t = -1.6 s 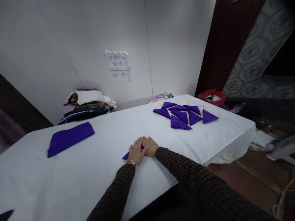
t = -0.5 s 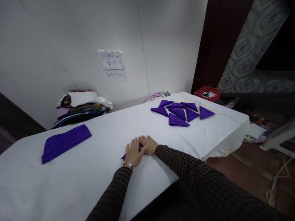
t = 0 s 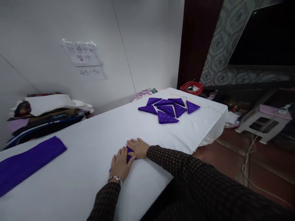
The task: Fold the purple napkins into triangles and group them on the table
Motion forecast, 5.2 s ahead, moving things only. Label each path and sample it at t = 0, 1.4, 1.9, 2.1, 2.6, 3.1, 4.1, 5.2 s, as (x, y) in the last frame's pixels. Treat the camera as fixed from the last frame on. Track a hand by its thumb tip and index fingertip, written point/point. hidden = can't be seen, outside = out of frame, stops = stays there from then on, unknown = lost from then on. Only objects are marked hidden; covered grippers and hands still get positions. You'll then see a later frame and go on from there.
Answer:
purple napkin: (129, 155) (128, 155) (132, 152) (132, 152) (131, 153) (132, 152) (132, 153) (139, 161)
left hand: (133, 157)/(126, 148) (131, 155)/(124, 148) (131, 155)/(124, 148) (131, 155)/(124, 147) (127, 159)/(125, 149) (131, 155)/(124, 148) (124, 155)/(123, 149) (133, 175)/(138, 167)
right hand: (127, 155)/(126, 146) (127, 156)/(125, 146) (140, 157)/(137, 145) (149, 157)/(146, 145) (120, 168)/(118, 152) (141, 162)/(138, 147) (137, 153)/(137, 152) (151, 159)/(142, 159)

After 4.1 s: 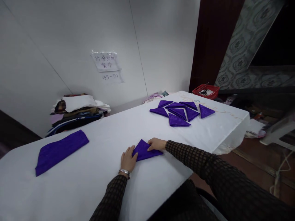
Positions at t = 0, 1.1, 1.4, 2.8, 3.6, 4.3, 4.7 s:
purple napkin: (143, 151) (150, 159) (148, 160) (146, 151) (147, 128) (145, 122) (149, 122)
left hand: (136, 152)/(135, 146) (143, 172)/(148, 165) (145, 174)/(148, 165) (142, 153)/(142, 148) (145, 129)/(143, 128) (146, 124)/(144, 125) (149, 125)/(147, 124)
right hand: (148, 152)/(148, 150) (161, 159)/(152, 158) (149, 171)/(143, 159) (149, 148)/(144, 147) (160, 123)/(159, 122) (159, 129)/(157, 128) (159, 129)/(157, 129)

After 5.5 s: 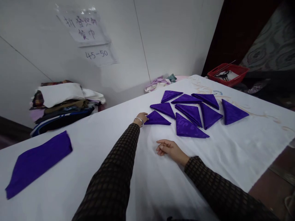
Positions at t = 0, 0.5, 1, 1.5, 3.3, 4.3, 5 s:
purple napkin: (40, 161) (40, 161) (40, 161) (40, 161) (40, 161) (38, 162) (65, 181)
left hand: (150, 120)/(149, 115) (150, 119)/(148, 115) (149, 117)/(148, 115) (147, 121)/(146, 118) outside (19, 193)/(23, 181) unknown
right hand: (160, 146)/(157, 143) (159, 146)/(156, 144) (160, 146)/(157, 144) (159, 147)/(156, 144) (111, 216)/(101, 213) outside/(92, 219) (100, 219)/(99, 208)

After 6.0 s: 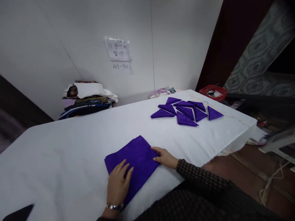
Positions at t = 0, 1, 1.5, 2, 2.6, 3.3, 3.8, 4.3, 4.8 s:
purple napkin: (133, 166) (139, 170) (125, 142) (140, 138) (147, 162) (144, 164) (132, 165) (133, 162) (137, 164)
left hand: (132, 170)/(130, 165) (114, 162)/(111, 163) unknown
right hand: (153, 159)/(149, 149) (153, 155)/(151, 144) (142, 131)/(139, 128) (154, 130)/(152, 129) (159, 149)/(153, 141) (157, 161)/(151, 155) (162, 174)/(156, 168) (164, 198)/(154, 197) (181, 191)/(172, 191)

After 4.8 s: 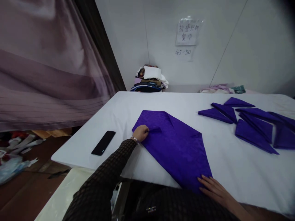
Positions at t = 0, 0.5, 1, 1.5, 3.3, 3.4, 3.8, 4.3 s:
purple napkin: (174, 145) (170, 145) (166, 137) (167, 94) (187, 147) (184, 146) (181, 137) (179, 133)
left hand: (146, 132)/(149, 132) (135, 137)/(131, 137) (133, 131)/(133, 131) (113, 103)/(116, 100) (129, 146)/(129, 145) (133, 138)/(132, 139) (152, 115)/(149, 118) (153, 114)/(152, 114)
right hand: (208, 198)/(199, 190) (209, 196)/(200, 188) (207, 150)/(204, 151) (234, 92)/(227, 87) (234, 186)/(231, 190) unknown

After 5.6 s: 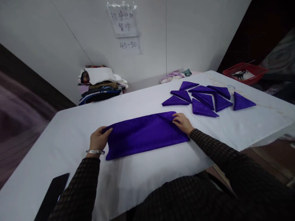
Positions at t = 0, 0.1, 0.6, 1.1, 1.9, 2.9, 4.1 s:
purple napkin: (144, 134) (145, 134) (146, 135) (147, 135) (146, 135) (152, 133) (154, 133)
left hand: (112, 128)/(110, 129) (114, 127)/(112, 128) (117, 124)/(116, 125) (118, 123)/(117, 126) (118, 123)/(117, 126) (141, 146)/(137, 137) (118, 128)/(116, 127)
right hand: (174, 120)/(173, 120) (174, 119)/(174, 120) (173, 113)/(174, 113) (173, 112)/(174, 113) (173, 110)/(173, 111) (170, 147)/(168, 136) (177, 148)/(172, 138)

